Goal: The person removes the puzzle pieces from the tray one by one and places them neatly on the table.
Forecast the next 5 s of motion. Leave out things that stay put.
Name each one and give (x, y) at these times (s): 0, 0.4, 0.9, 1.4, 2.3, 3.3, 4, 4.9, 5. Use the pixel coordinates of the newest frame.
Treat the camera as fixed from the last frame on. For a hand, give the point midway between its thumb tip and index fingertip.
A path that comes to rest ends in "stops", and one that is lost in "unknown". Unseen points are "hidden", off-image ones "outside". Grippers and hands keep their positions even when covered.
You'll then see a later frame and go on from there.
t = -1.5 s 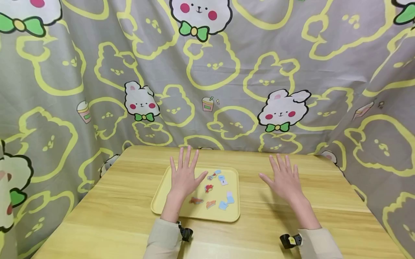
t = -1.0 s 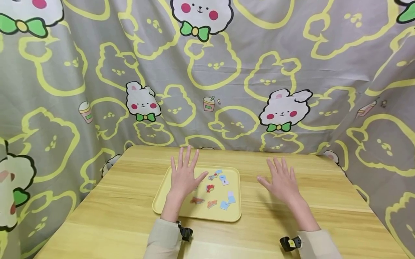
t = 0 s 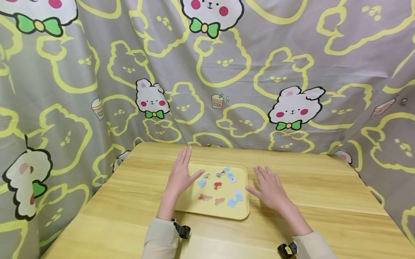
pink and blue puzzle piece: (239, 195) (239, 195) (239, 195) (239, 195) (239, 195) (239, 193) (236, 190) (237, 179) (237, 179)
left hand: (196, 159) (187, 161) (176, 166) (170, 173) (169, 182) (169, 184) unknown
right hand: (252, 178) (245, 180) (241, 184) (240, 189) (239, 194) (239, 195) (237, 192) (238, 181) (239, 181)

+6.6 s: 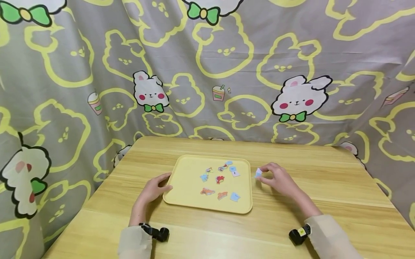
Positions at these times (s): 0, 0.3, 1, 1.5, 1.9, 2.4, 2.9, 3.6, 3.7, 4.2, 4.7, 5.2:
pink and blue puzzle piece: (259, 173) (261, 173) (264, 174) (263, 177) (264, 176) (264, 176) (264, 180) stops
right hand: (259, 175) (262, 175) (265, 175) (264, 178) (265, 180) (264, 180) (262, 174) (252, 171) (250, 171) (240, 171) (234, 171) (233, 172)

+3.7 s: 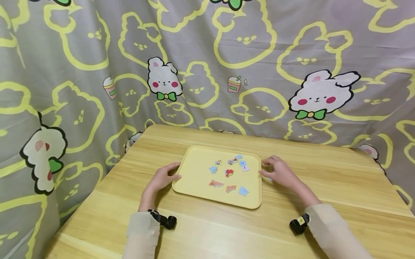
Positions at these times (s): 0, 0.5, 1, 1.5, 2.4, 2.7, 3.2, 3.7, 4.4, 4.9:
blue and pink puzzle piece with dark mark: (244, 165) (244, 165) (244, 165) (244, 165) (242, 163) (242, 162) (243, 161) (250, 163) (263, 165) (271, 167)
right hand: (262, 168) (251, 166) (246, 167) (244, 168) (243, 166) (243, 165) (244, 164) (252, 164) (265, 167) (273, 170)

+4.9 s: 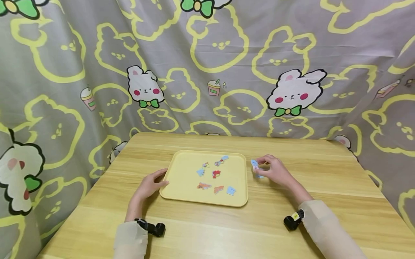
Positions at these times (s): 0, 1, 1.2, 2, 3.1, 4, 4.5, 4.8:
blue and pink puzzle piece with dark mark: (255, 165) (272, 168) (273, 168) (272, 172) stops
right hand: (256, 167) (272, 170) (274, 171) (273, 174) (272, 177) (274, 171) (264, 173) (254, 176)

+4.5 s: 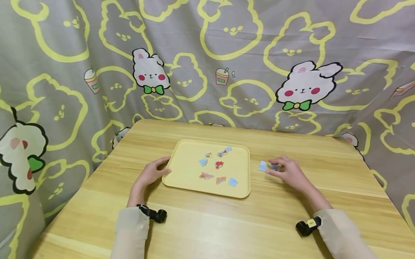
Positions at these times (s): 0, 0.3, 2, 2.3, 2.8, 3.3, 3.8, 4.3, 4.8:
light blue puzzle piece: (233, 182) (233, 182) (233, 182) (233, 182) (232, 181) (234, 176) (236, 172) (242, 170) (252, 169)
right hand: (269, 167) (259, 170) (232, 184) (232, 184) (232, 184) (234, 179) (237, 175) (243, 173) (253, 171)

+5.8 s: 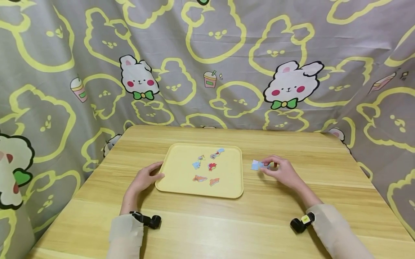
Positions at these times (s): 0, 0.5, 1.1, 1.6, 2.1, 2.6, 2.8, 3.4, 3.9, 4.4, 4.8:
light blue puzzle piece: (260, 165) (267, 165) (276, 165) (281, 165) (280, 166) stops
right hand: (262, 167) (268, 167) (277, 167) (283, 168) (282, 168) (282, 168) (281, 168) (280, 170) (280, 169) (277, 167) (266, 167)

